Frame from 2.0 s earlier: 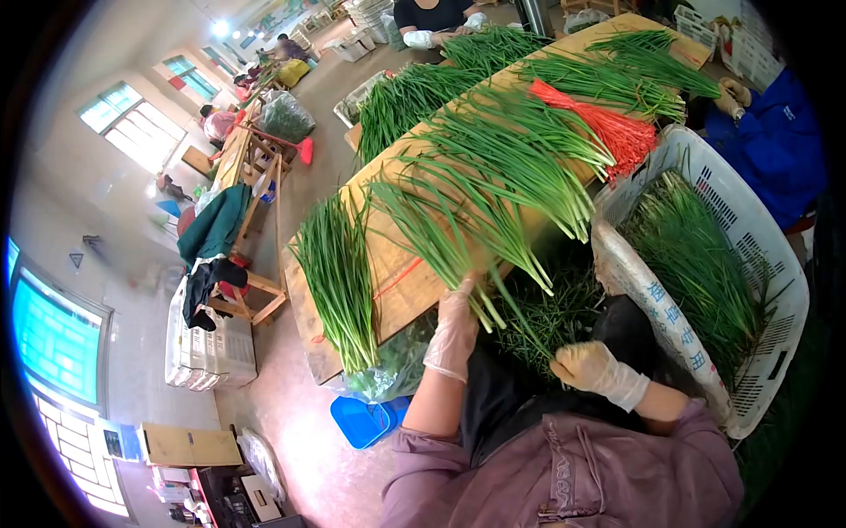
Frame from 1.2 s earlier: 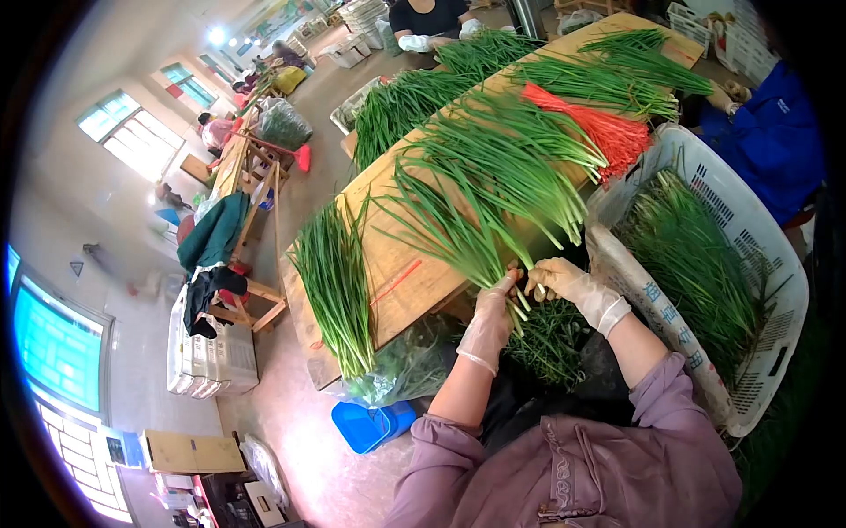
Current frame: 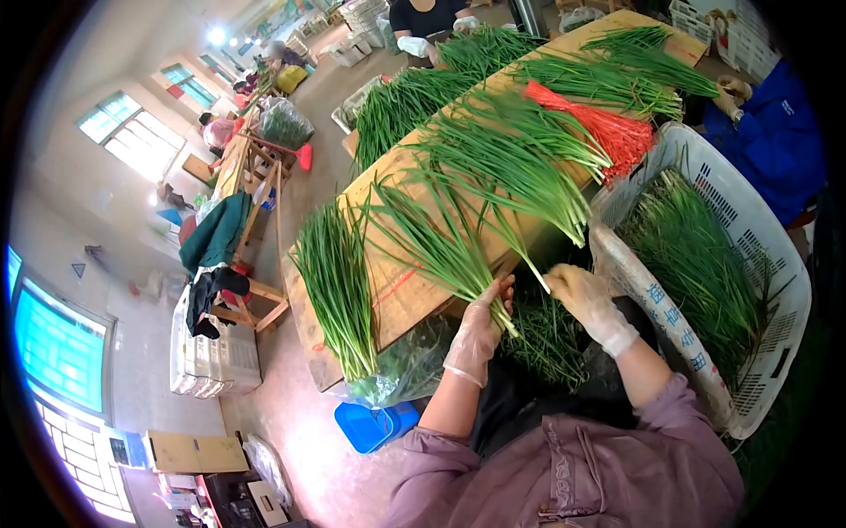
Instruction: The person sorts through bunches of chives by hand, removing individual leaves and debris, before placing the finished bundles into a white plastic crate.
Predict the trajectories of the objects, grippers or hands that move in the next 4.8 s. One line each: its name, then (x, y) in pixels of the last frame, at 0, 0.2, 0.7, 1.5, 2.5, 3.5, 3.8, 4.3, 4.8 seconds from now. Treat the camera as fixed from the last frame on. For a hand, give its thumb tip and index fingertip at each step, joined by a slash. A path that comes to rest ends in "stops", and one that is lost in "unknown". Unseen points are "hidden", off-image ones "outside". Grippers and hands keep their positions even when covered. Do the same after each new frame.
bunch of green chives: (449, 253) (454, 246) (446, 234) (448, 237) (459, 246) (453, 242) (453, 246) (422, 249) (464, 238)
left hand: (497, 277)/(503, 273) (499, 274)/(506, 269) (492, 259)/(507, 252) (495, 269)/(498, 264) (504, 275)/(498, 272) (501, 273)/(503, 269) (508, 282)/(508, 277) (485, 265)/(483, 262) (514, 267)/(517, 264)
right hand: (549, 280)/(560, 284) (511, 303)/(523, 300) (561, 213)/(568, 207) (572, 174)/(576, 160) (539, 314)/(548, 317) (521, 324)/(529, 299) (518, 296)/(526, 299) (569, 287)/(578, 280) (522, 286)/(529, 295)

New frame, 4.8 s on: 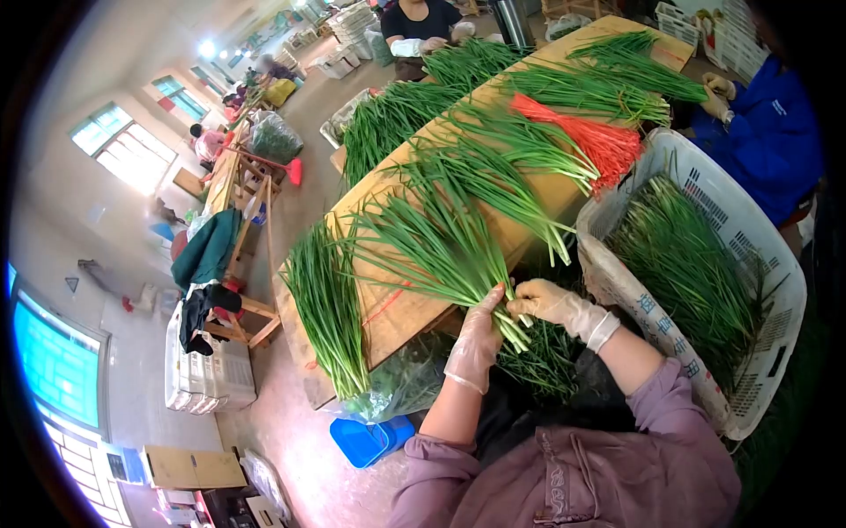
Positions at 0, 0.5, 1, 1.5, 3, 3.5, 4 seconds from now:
bunch of green chives: (449, 257) (426, 260) (443, 249) (455, 252) (442, 251) (448, 244) (454, 248)
loose pile of green chives: (505, 195) (505, 195) (504, 193) (505, 195) (508, 229) hidden hidden
left hand: (501, 285)/(504, 281) (480, 282)/(481, 277) (498, 279)/(499, 265) (511, 287)/(510, 283) (498, 277)/(499, 274) (498, 276)/(502, 274) (507, 289)/(508, 289)
right hand: (509, 304)/(517, 312) (570, 296)/(577, 288) (544, 262)/(534, 281) (519, 297)/(531, 297) (542, 254)/(539, 263) (565, 322)/(569, 327) (540, 280)/(528, 291)

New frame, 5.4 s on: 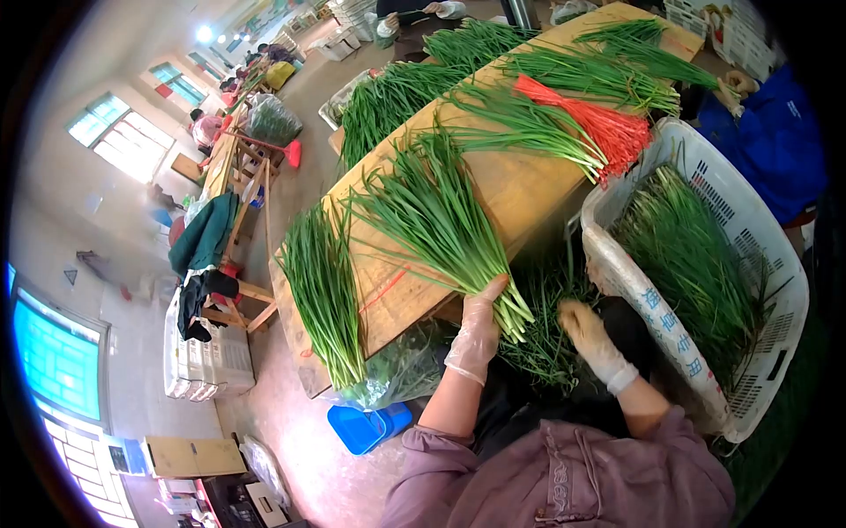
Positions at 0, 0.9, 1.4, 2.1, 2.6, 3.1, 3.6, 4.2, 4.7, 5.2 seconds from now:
bunch of green chives: (447, 227) (471, 231) (459, 228) (445, 276) (461, 93) (401, 121) (368, 139) (412, 173) (413, 210) (325, 293)
left hand: (503, 272)/(500, 269) (522, 284)/(516, 273) (514, 278)/(514, 272) (526, 353)/(527, 334) (461, 210)/(406, 145) (455, 198)/(445, 179) (436, 199)/(422, 180) (407, 205)/(376, 183) (352, 336)/(303, 316) (346, 331)/(306, 319)
right hand: (560, 302)/(559, 289) (525, 291)/(527, 298) (559, 365)/(574, 373) (477, 335)/(465, 321) (420, 212)/(419, 184) (434, 204)/(419, 157) (437, 246)/(434, 218) (439, 288)/(439, 283) (421, 245)/(422, 254) (345, 348)/(345, 351)

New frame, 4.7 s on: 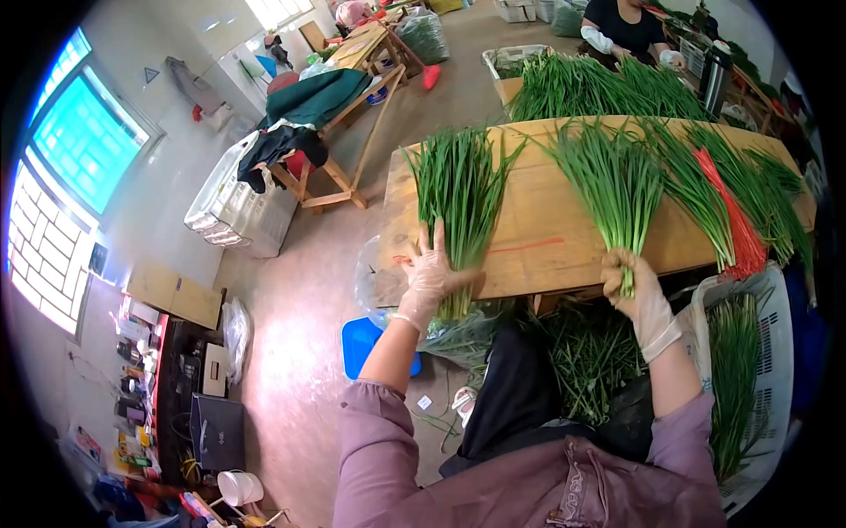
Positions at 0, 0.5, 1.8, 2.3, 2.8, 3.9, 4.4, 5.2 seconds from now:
bunch of green chives: (617, 198) (487, 212) (507, 198) (507, 198) (507, 198) hidden hidden hidden
small bunch of green chives: (701, 198) (701, 198) (701, 198) (701, 198) (701, 198) (701, 198) (671, 196) (649, 196)
left hand: (476, 269)/(433, 220) (467, 261)/(431, 225) (520, 263)/(531, 233) (525, 268)/(535, 233) (517, 266)/(534, 236) (528, 271)/(538, 242) (597, 270)/(594, 237) (650, 245)/(638, 209)
right hand: (619, 232)/(615, 239) (473, 278)/(466, 280) (542, 274)/(542, 271) (506, 363)/(505, 353) (516, 298)/(512, 315) (683, 244)/(708, 219) (649, 251)/(650, 235) (690, 211)/(689, 214)

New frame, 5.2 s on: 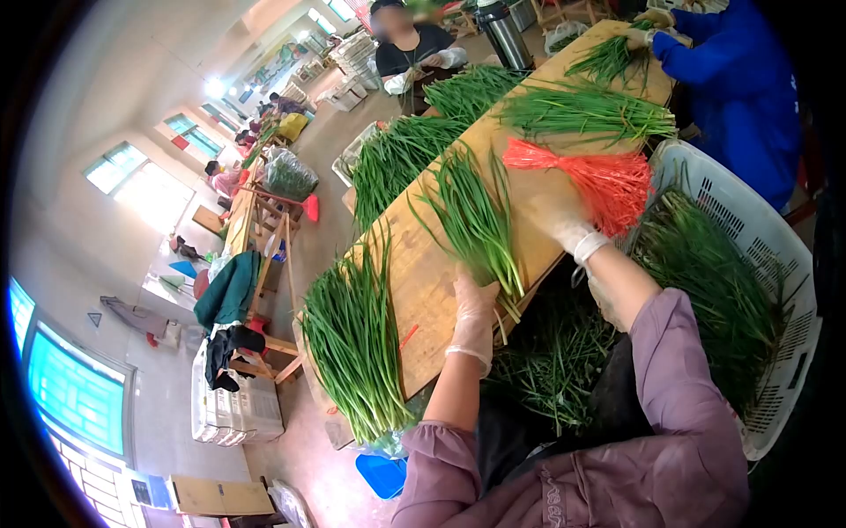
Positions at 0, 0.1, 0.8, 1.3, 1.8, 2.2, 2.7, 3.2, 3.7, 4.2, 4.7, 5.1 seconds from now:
small bunch of green chives: (478, 227) (479, 228) (464, 309) (470, 339) (481, 365) (493, 383) (495, 359) (442, 351) (402, 149) (440, 185) (430, 206) (425, 197)
left hand: (499, 274)/(469, 253) (495, 268)/(474, 254) (499, 354)/(502, 349) (512, 381)/(516, 373) (523, 417)/(526, 409) (528, 424)/(537, 417) (546, 403)/(550, 394) (558, 397)/(549, 371) (467, 271)/(428, 240) (460, 248)/(437, 229) (446, 262)/(429, 239) (415, 178)/(342, 161)
right hand: (521, 208)/(527, 206) (502, 239)/(516, 233) (509, 347)/(514, 341) (517, 379)/(522, 374) (511, 405)/(522, 404) (582, 367)/(589, 366) (539, 440)/(537, 405) (540, 414)/(552, 367) (448, 272)/(441, 241) (457, 295)/(454, 253) (473, 279)/(473, 259) (485, 332)/(483, 329)

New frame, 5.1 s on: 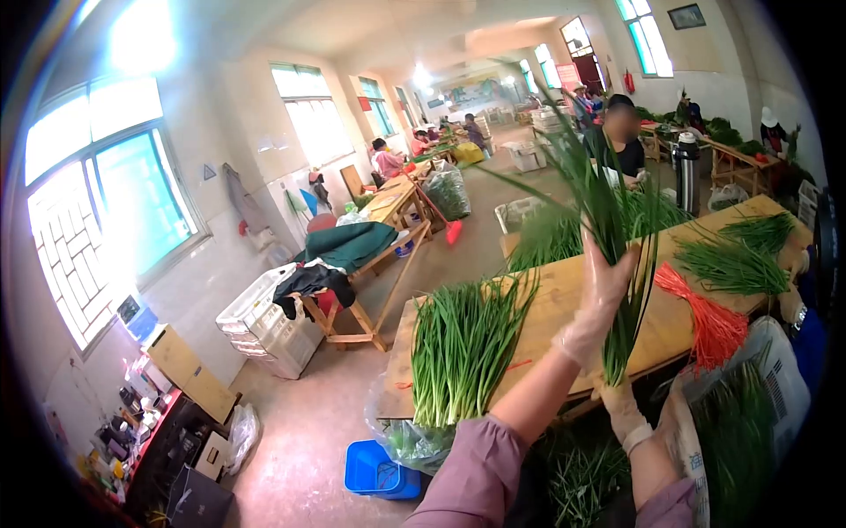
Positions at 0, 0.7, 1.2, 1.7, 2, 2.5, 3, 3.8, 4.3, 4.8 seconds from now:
small bunch of green chives: (615, 257) (613, 378) (614, 416) (602, 401) (609, 403) (601, 412) (589, 249) (596, 334) (598, 343) (591, 251)
left hand: (635, 235)/(593, 200) (570, 437)/(573, 432) (613, 475)/(628, 459) (612, 469)/(609, 458) (616, 473)/(613, 458) (618, 468)/(613, 459) (631, 328)/(619, 325) (593, 318)/(552, 296) (607, 393)/(593, 372) (617, 322)/(601, 305)
right hand: (589, 382)/(587, 381) (590, 440)/(586, 444) (581, 509)/(577, 522) (563, 507)/(589, 473) (578, 502)/(597, 479) (578, 492)/(600, 475) (583, 370)/(595, 360) (569, 400)/(559, 401) (560, 416)/(560, 411) (609, 328)/(590, 311)

